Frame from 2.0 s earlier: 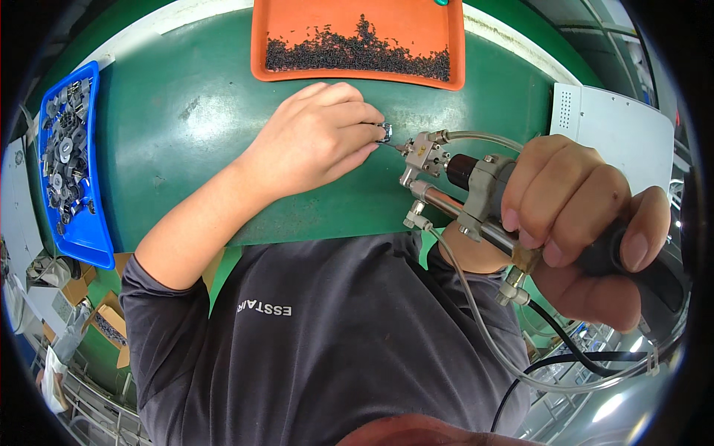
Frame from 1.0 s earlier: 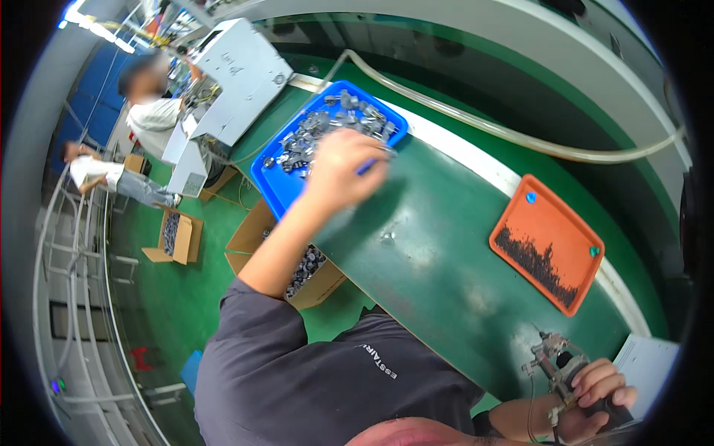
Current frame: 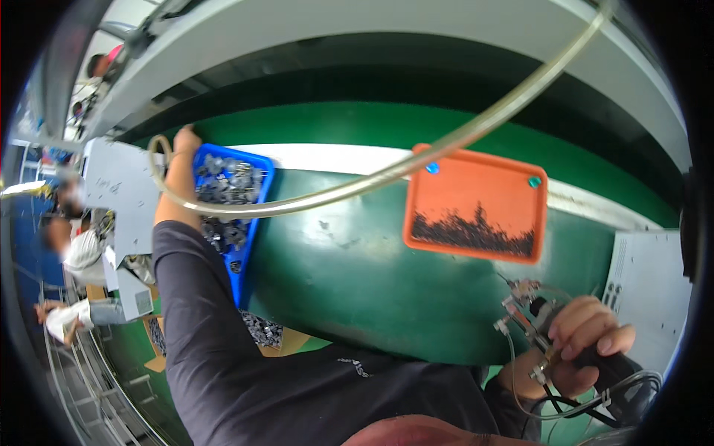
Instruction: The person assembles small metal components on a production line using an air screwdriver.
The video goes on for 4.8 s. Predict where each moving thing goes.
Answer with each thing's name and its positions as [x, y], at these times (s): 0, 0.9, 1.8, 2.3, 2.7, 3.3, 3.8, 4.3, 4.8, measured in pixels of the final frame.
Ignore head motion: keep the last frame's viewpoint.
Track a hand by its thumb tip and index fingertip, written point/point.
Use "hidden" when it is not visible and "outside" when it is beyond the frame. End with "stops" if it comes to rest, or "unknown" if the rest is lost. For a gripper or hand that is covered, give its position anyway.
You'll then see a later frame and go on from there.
air screwdriver: [569, 334] [567, 348] [546, 355] [540, 354] [536, 354] [532, 355] [567, 358] [541, 361] [528, 362]
small gray and metal component: [190, 127] [460, 299] [470, 298] stops
left hand: [196, 135]/[196, 122] [458, 307]/[451, 289] [458, 308]/[461, 299] stops
right hand: [575, 392]/[601, 344] [604, 417]/[618, 361] [578, 437]/[594, 377] [567, 444]/[584, 387] outside/[563, 394] [565, 424]/[570, 370] [605, 438]/[614, 395] outside/[583, 396] outside/[565, 395]

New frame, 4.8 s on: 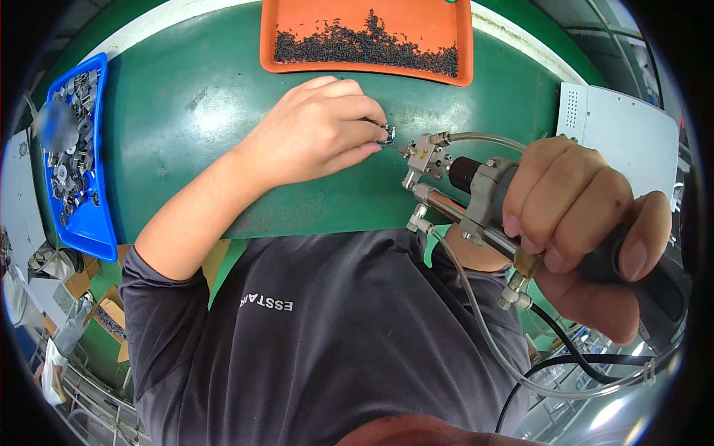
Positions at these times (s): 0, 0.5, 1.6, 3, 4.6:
air screwdriver: [530, 206] [519, 194] [679, 241] hidden [596, 63]
large cardboard box of gray parts: [212, 259] [212, 259] [212, 259] [212, 259] [164, 234]
left hand: [367, 147]/[373, 135] [365, 143]/[370, 133] [108, 108]/[101, 106] [177, 95]/[143, 79] [221, 238]/[221, 238]
right hand: [615, 366]/[646, 276] [607, 347]/[623, 242] unknown

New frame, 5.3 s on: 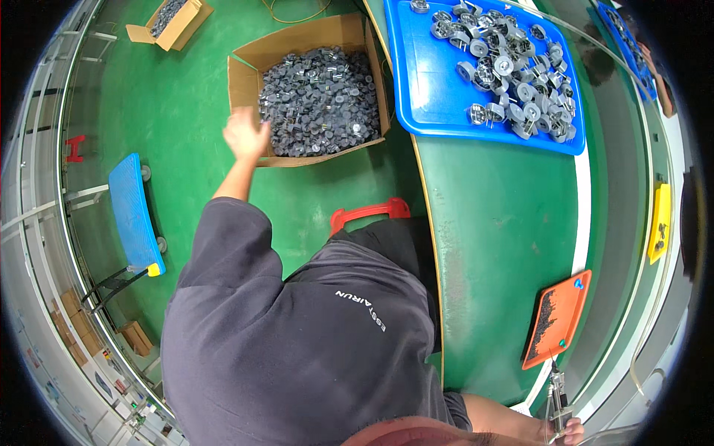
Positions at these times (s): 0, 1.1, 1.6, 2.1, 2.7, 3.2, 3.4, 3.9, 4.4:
air screwdriver: [561, 413] [561, 408] [559, 409] [558, 414] [559, 412] [552, 423] [547, 433] [551, 445] outside
large cardboard box of gray parts: [310, 94] [311, 98] [312, 101] [314, 101] [311, 100] [309, 108] [310, 113] [322, 124] [463, 274]
left hand: [269, 125]/[250, 116] [267, 165]/[265, 170] [363, 158]/[358, 149] [357, 158]/[353, 158] [351, 154]/[348, 152] [361, 165]/[360, 146] [366, 179]/[361, 141] [367, 162]/[368, 138] [492, 149]/[531, 118]

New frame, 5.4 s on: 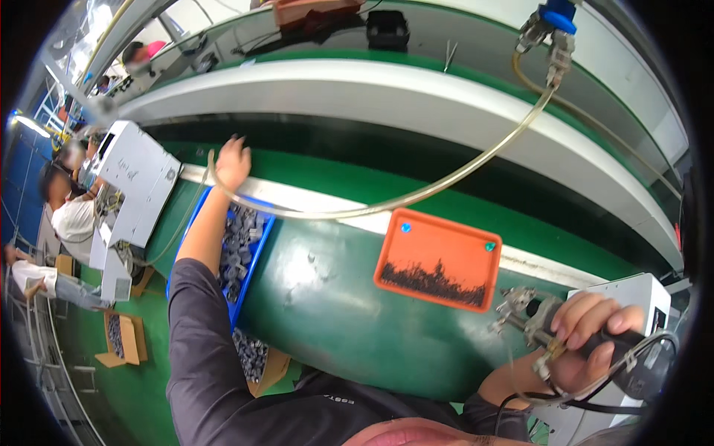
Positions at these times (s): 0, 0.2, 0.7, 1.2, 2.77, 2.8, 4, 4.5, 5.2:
air screwdriver: [569, 329] [557, 329] [580, 306] [566, 365] [534, 367] [537, 369] [519, 363] [507, 359] [498, 350]
small gray and metal component: hidden hidden [219, 144] [332, 188] [444, 334] stops
left hand: [246, 151]/[241, 137] [239, 145]/[230, 139] [221, 145]/[218, 142] [334, 196]/[339, 185] [431, 346]/[436, 340] [431, 345]/[436, 339] [433, 337]/[437, 329] stops
right hand: [604, 361]/[617, 321] [595, 369]/[606, 336] [589, 332]/[604, 305] [612, 415]/[627, 363] [580, 418]/[578, 372] [584, 421]/[583, 375] [559, 420]/[556, 371] [541, 419]/[541, 368] [533, 402]/[529, 361]

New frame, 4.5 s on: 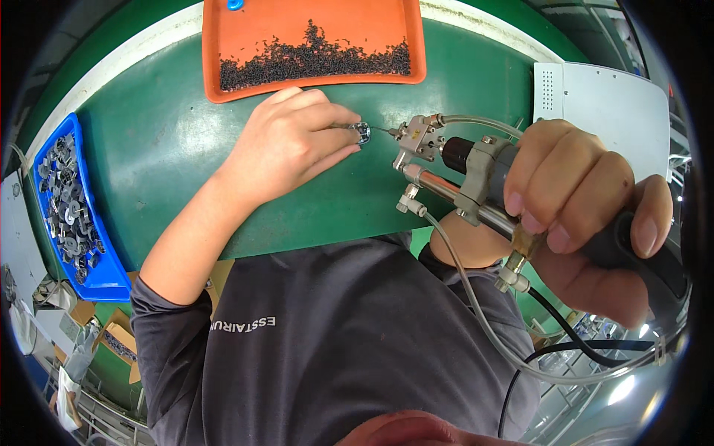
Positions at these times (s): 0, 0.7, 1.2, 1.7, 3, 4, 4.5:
air screwdriver: [524, 184] [505, 166] [562, 194] [549, 185] [540, 215] [568, 180] [578, 190]
left hand: [349, 148]/[348, 135] [350, 146]/[349, 133] [346, 149]/[352, 139] [348, 150]/[355, 139] [354, 147]/[360, 132] [334, 117]/[346, 105] [324, 123]/[344, 113]
right hand: [612, 340]/[641, 244] [621, 335]/[622, 223] [659, 315]/[673, 248] [640, 319]/[648, 240] [617, 371]/[649, 305] [658, 321]/[673, 240] [660, 317]/[682, 244]

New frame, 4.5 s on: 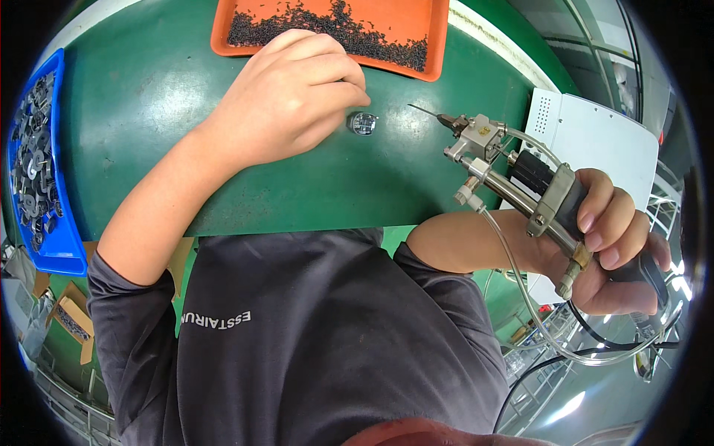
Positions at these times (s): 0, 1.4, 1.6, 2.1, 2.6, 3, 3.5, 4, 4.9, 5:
air screwdriver: [575, 209] [523, 220] [510, 197] [542, 232] [564, 230] [561, 230] [581, 225] [576, 216] [560, 256] [558, 253]
left hand: [330, 102]/[355, 95] [350, 137]/[358, 124] [342, 133]/[353, 120] [353, 140]/[350, 130] unknown
right hand: [639, 325]/[664, 264] [571, 382]/[607, 311] [574, 371]/[601, 289] [590, 308]/[601, 240] [597, 313]/[615, 258] [586, 315]/[600, 253] [574, 314]/[605, 247] [618, 328]/[650, 262] [583, 375]/[629, 328] [582, 375]/[628, 328]

